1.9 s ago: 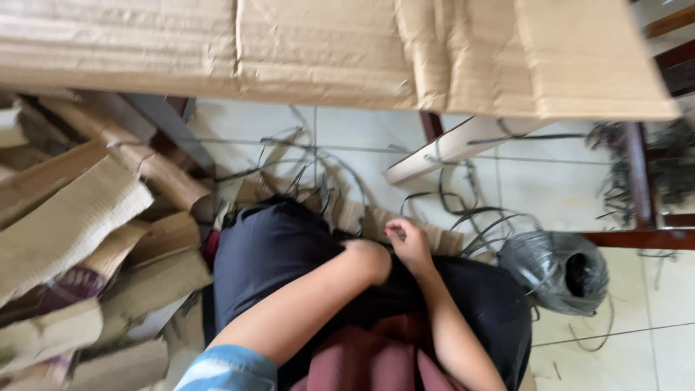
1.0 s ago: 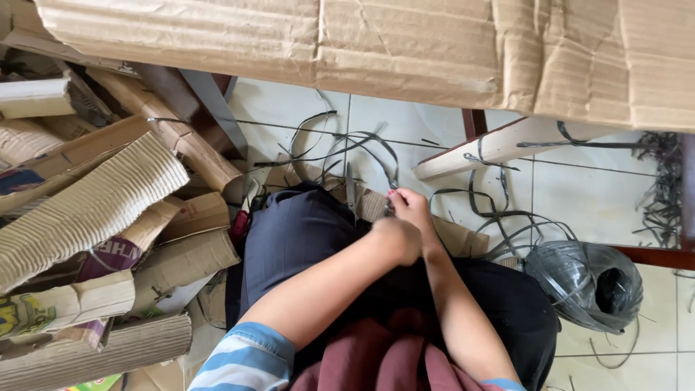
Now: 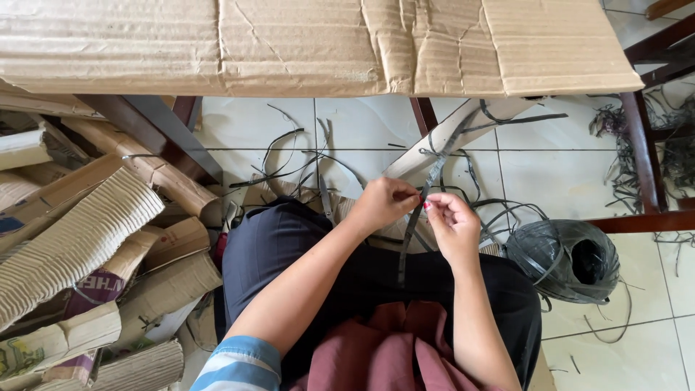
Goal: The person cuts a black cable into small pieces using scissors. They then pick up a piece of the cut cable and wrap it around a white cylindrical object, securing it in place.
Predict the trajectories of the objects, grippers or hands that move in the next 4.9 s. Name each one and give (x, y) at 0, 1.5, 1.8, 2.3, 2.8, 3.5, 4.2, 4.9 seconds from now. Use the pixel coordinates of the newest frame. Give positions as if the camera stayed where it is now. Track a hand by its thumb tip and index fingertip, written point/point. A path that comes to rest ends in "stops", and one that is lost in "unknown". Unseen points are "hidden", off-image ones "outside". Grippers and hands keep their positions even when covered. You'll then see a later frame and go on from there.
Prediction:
black plastic strap piece: (427, 190) (438, 191) (440, 185) (440, 191) (446, 191) (453, 187) (448, 189) (436, 194)
left hand: (419, 196)/(420, 194) (435, 198)/(433, 191) (437, 194)/(436, 188) (434, 199)/(433, 196) (436, 202)/(436, 200) (440, 202)/(441, 192) (431, 202)/(433, 196) (402, 159)/(404, 160)
right hand: (430, 205)/(431, 196) (446, 199)/(446, 198) (441, 199)/(444, 190) (432, 201)/(436, 199) (436, 202)/(437, 200) (438, 202)/(443, 203) (440, 202)/(442, 202) (466, 196)/(465, 198)

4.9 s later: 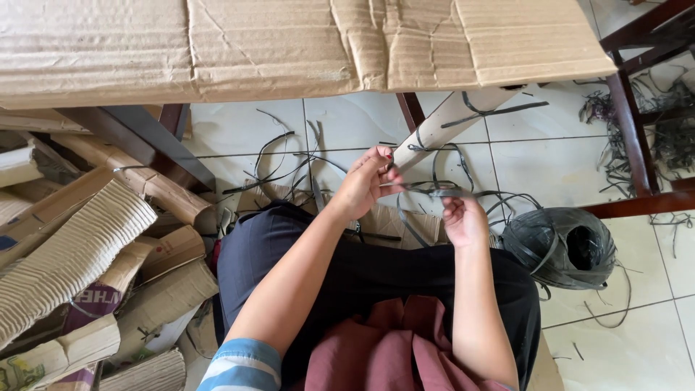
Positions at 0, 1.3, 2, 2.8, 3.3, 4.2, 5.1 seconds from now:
black plastic strap piece: (426, 190) (420, 204) (438, 169) (406, 161) (398, 162) (400, 188) (396, 184)
left hand: (389, 157)/(391, 158) (422, 196)/(419, 184) (379, 148)/(380, 149) (379, 159)/(374, 152) (372, 170)/(373, 166) (393, 183)/(400, 187) (399, 182)/(398, 180)
right hand: (457, 190)/(456, 192) (422, 207)/(417, 219) (496, 189)/(496, 184) (429, 161)/(424, 164) (432, 161)/(427, 165) (395, 197)/(402, 198) (391, 192)/(398, 193)

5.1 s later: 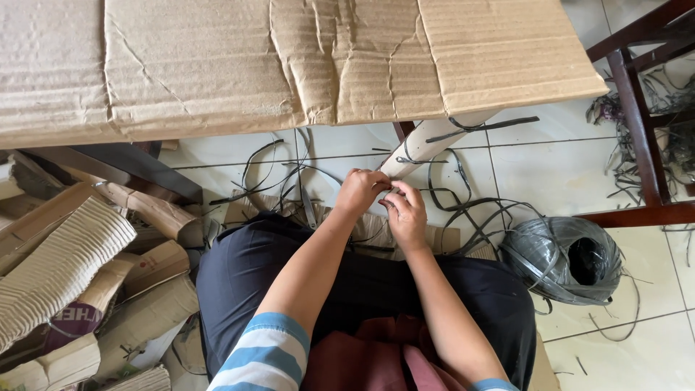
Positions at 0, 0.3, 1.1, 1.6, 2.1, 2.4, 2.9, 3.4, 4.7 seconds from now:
left hand: (390, 187)/(388, 184) (390, 190)/(393, 188) (393, 189)/(393, 189) (390, 191)/(389, 186) (385, 187)/(388, 178) (390, 190)/(381, 185) (372, 178)/(374, 183) (391, 189)/(390, 189) (393, 188)/(388, 175)
right hand: (379, 198)/(387, 199) (384, 196)/(389, 197) (402, 194)/(402, 199) (400, 187)/(401, 189) (391, 190)/(390, 188) (392, 194)/(390, 194) (410, 183)/(409, 183) (396, 202)/(397, 201) (399, 185)/(394, 186)

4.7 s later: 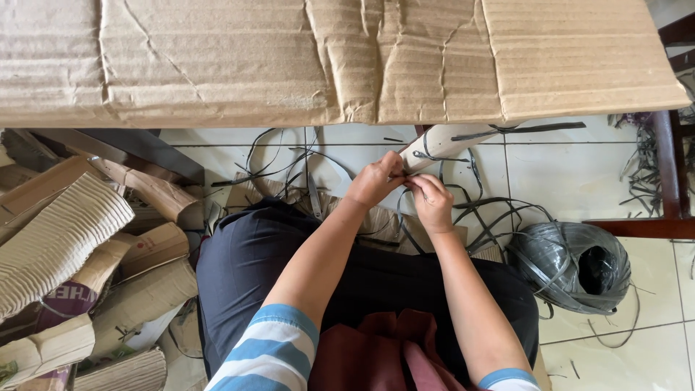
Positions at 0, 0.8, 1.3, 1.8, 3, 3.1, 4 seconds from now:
left hand: (406, 180)/(401, 166) (398, 182)/(393, 162) (399, 178)/(388, 159) (399, 177)/(381, 161) (396, 180)/(392, 173) (400, 182)/(397, 178) (392, 168)/(392, 168)
right hand: (412, 179)/(408, 179) (409, 177)/(403, 176) (412, 180)/(404, 175) (409, 178)/(405, 176) (405, 180)/(402, 176) (407, 180)/(402, 177) (418, 172)/(431, 176)

